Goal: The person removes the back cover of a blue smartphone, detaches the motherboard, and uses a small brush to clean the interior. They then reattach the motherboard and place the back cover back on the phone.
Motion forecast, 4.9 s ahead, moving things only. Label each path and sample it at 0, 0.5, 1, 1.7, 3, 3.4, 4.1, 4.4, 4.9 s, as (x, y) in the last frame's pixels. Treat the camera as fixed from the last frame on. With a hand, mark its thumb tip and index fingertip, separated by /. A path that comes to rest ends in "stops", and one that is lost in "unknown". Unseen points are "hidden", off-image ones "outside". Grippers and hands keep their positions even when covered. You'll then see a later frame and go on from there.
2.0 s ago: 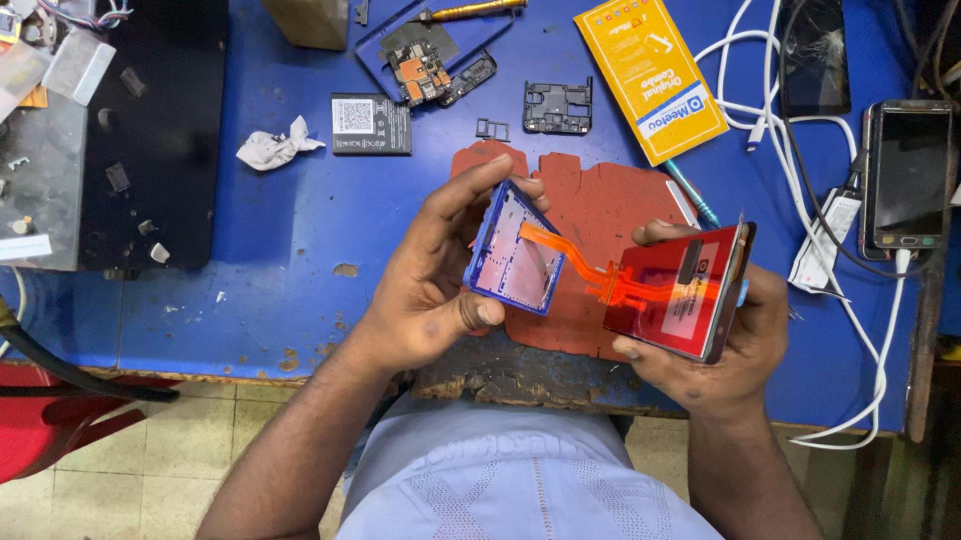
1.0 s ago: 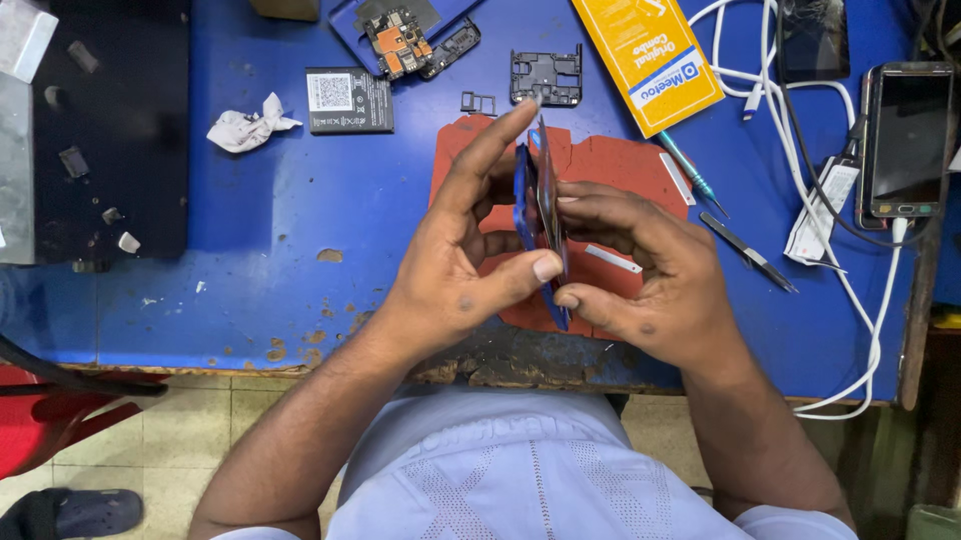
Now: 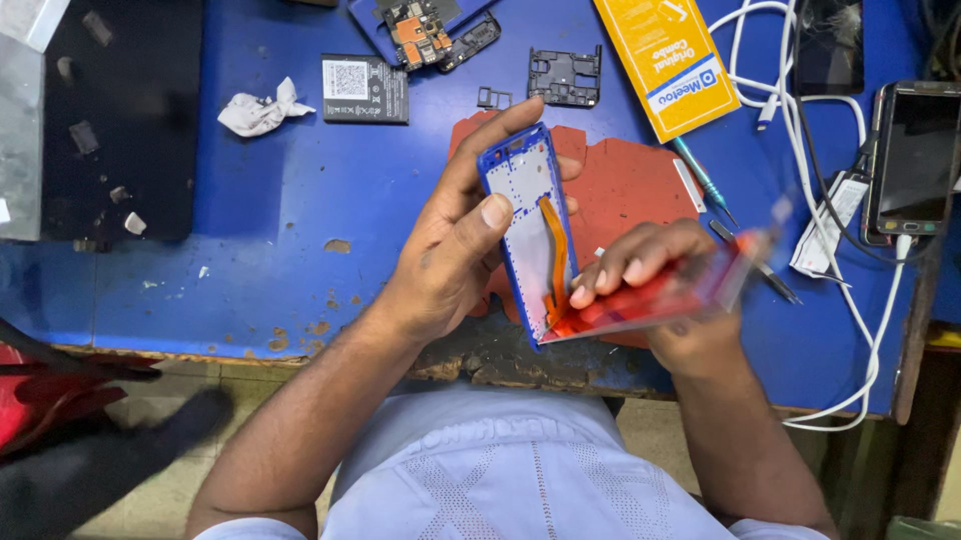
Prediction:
blue smartphone frame: (530, 233) (526, 234) (535, 237) (543, 246) (572, 253) (587, 251) (601, 250) (572, 226) (551, 230)
replacement phone screen with red backing: (661, 297) (719, 336) (709, 320) (673, 329) (580, 256) (599, 250) (636, 242) (609, 250) (580, 254)
left hand: (498, 205)/(527, 112) (478, 209)/(529, 117) (495, 231)/(535, 126) (506, 261)/(551, 140) (577, 327)/(579, 192) (600, 322)/(602, 187) (619, 315)/(634, 182) (575, 299)/(564, 165) (550, 298)/(544, 161)
right hand: (654, 319)/(639, 283) (692, 351)/(691, 305) (679, 339)/(686, 291) (691, 307)/(642, 292) (563, 319)/(628, 195) (574, 323)/(661, 180) (594, 311)/(681, 170) (568, 306)/(643, 194) (548, 309)/(592, 197)

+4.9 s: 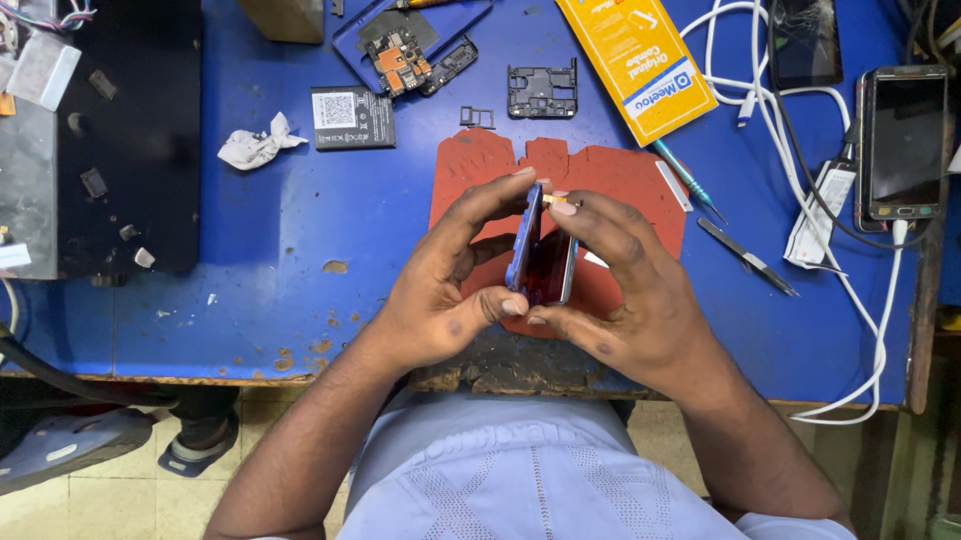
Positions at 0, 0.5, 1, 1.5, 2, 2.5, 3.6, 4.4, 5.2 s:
blue smartphone frame: (526, 245) (528, 246) (527, 245) (533, 243) (538, 238) (479, 258) (499, 258) (543, 306) (539, 303)
replacement phone screen with red backing: (557, 266) (556, 265) (554, 266) (550, 249) (543, 239) (482, 258) (503, 257) (546, 306) (540, 303)
left hand: (526, 310)/(517, 180) (531, 315)/(521, 187) (528, 312)/(522, 186) (541, 318)/(514, 175) (543, 317)/(518, 180) (404, 209)/(460, 130) (519, 243)/(490, 131) (554, 281)/(556, 257) (544, 270)/(547, 236)
right hand: (534, 321)/(560, 211) (534, 323)/(560, 212) (533, 323)/(558, 212) (527, 311)/(578, 176) (526, 304)/(568, 233) (506, 376)/(502, 271) (541, 315)/(541, 288) (576, 244)/(583, 215) (578, 255)/(608, 220)

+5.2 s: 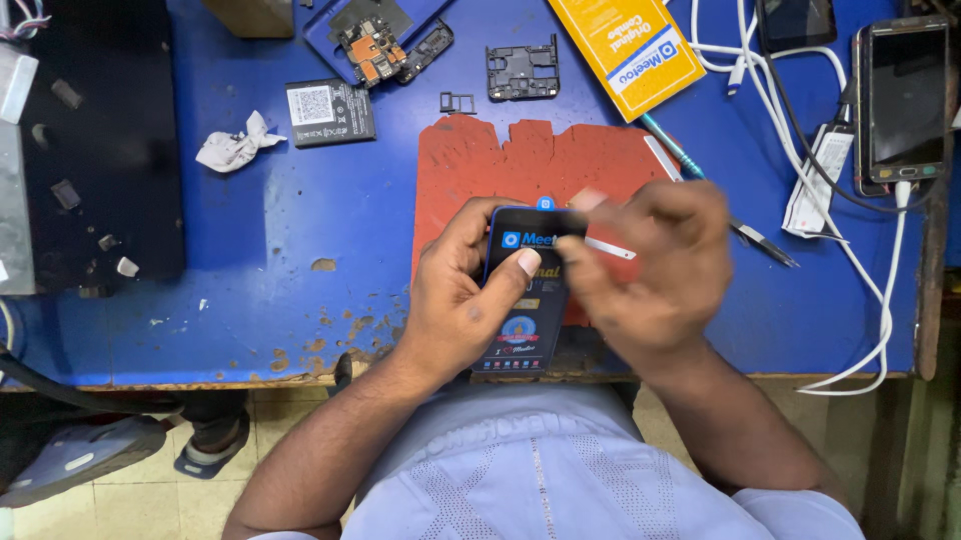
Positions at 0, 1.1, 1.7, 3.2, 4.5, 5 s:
blue smartphone frame: (527, 289) (526, 224) (511, 197) (497, 284) stops
replacement phone screen with red backing: (529, 289) (525, 226) (509, 198) hidden hidden hidden
left hand: (530, 255)/(532, 219) (513, 256)/(509, 212) (512, 260)/(499, 210) (469, 325)/(451, 235) (519, 325)/(544, 267) (520, 329)/(541, 272)
right hand: (565, 238)/(592, 201) (560, 267)/(554, 243) (547, 268)/(542, 239) (559, 320)/(551, 291) (589, 318)/(570, 282) (578, 312)/(565, 278)

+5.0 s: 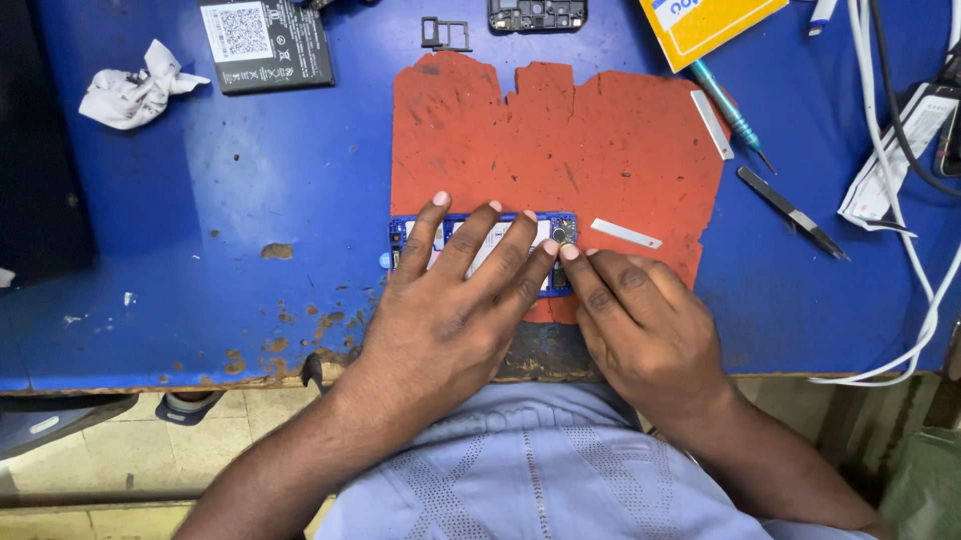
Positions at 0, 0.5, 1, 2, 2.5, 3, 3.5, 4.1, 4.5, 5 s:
blue smartphone frame: (482, 253) (483, 256) (484, 255) (493, 253) (495, 252) (496, 253) (486, 255) (522, 251) stops
left hand: (512, 309)/(543, 240) (513, 316)/(541, 244) (511, 305)/(522, 250) (347, 300)/(340, 272) (375, 326)/(408, 295) (379, 330)/(410, 296) (406, 321)/(401, 281) (403, 325)/(430, 296) (422, 331)/(451, 291) (418, 330)/(439, 301)
right hand: (583, 287)/(572, 249) (583, 286)/(571, 250) (584, 285)/(569, 249) (619, 279)/(585, 247) (611, 271)/(585, 255) (606, 267)/(584, 251) (543, 311)/(554, 224) (570, 306)/(584, 205) (563, 311)/(580, 208) (558, 312)/(579, 209)

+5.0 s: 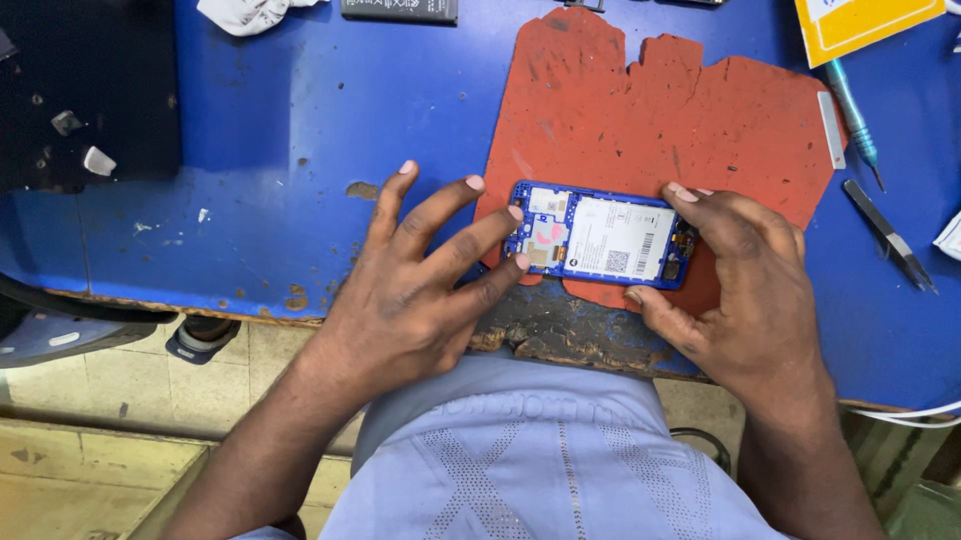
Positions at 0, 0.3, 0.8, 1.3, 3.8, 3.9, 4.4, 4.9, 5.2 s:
tiny black phone component: hidden hidden hidden hidden outside (642, 110) (615, 261) (594, 256) (556, 266)
left hand: (485, 298)/(514, 271) (494, 300)/(511, 272) (459, 298)/(501, 266) (484, 304)/(512, 267) (515, 284)/(522, 257) (513, 285)/(520, 258) (514, 282)/(521, 259) stops
right hand: (626, 302)/(677, 197) (631, 298)/(678, 196) (631, 296)/(674, 200) (631, 298)/(674, 202) outside (650, 100)/(633, 75) (638, 259)/(612, 223) (615, 258)/(596, 236) (583, 269)/(575, 244)

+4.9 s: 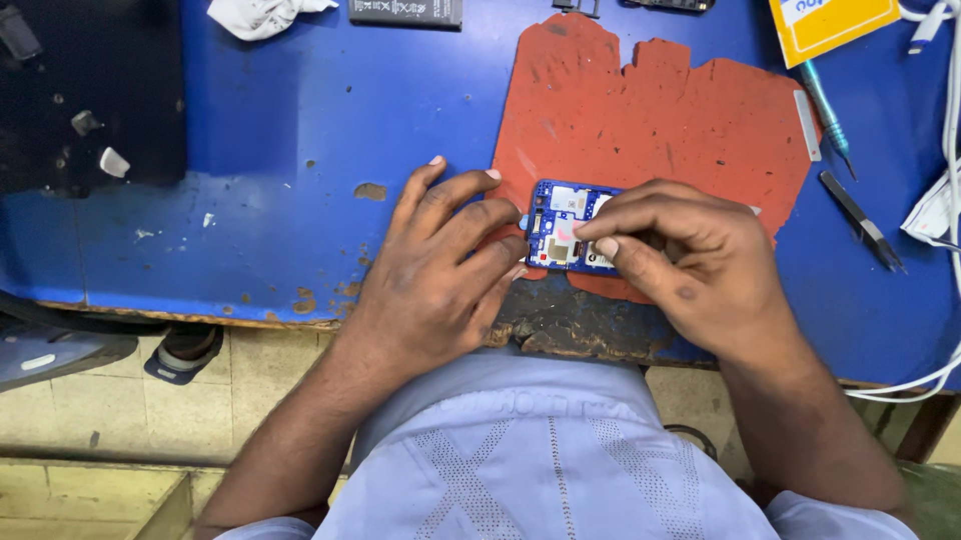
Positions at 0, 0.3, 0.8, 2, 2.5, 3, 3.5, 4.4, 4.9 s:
tiny black phone component: (589, 245) (554, 255) (534, 258) (532, 259) (532, 260) (530, 258) (530, 258) hidden hidden
left hand: (515, 270)/(518, 249) (516, 269)/(516, 247) (515, 272)/(515, 245) (517, 279)/(516, 251) (516, 279)/(516, 249) (509, 275)/(514, 249) (506, 274)/(510, 250) (499, 273)/(513, 251) (492, 296)/(536, 261)
right hand: (608, 246)/(590, 226) (579, 257)/(571, 234) (556, 262)/(548, 240) (563, 281)/(539, 251) (569, 283)/(547, 255) (568, 284)/(548, 259) (566, 293)/(544, 268) (574, 280)/(546, 252) (616, 256)/(594, 233)

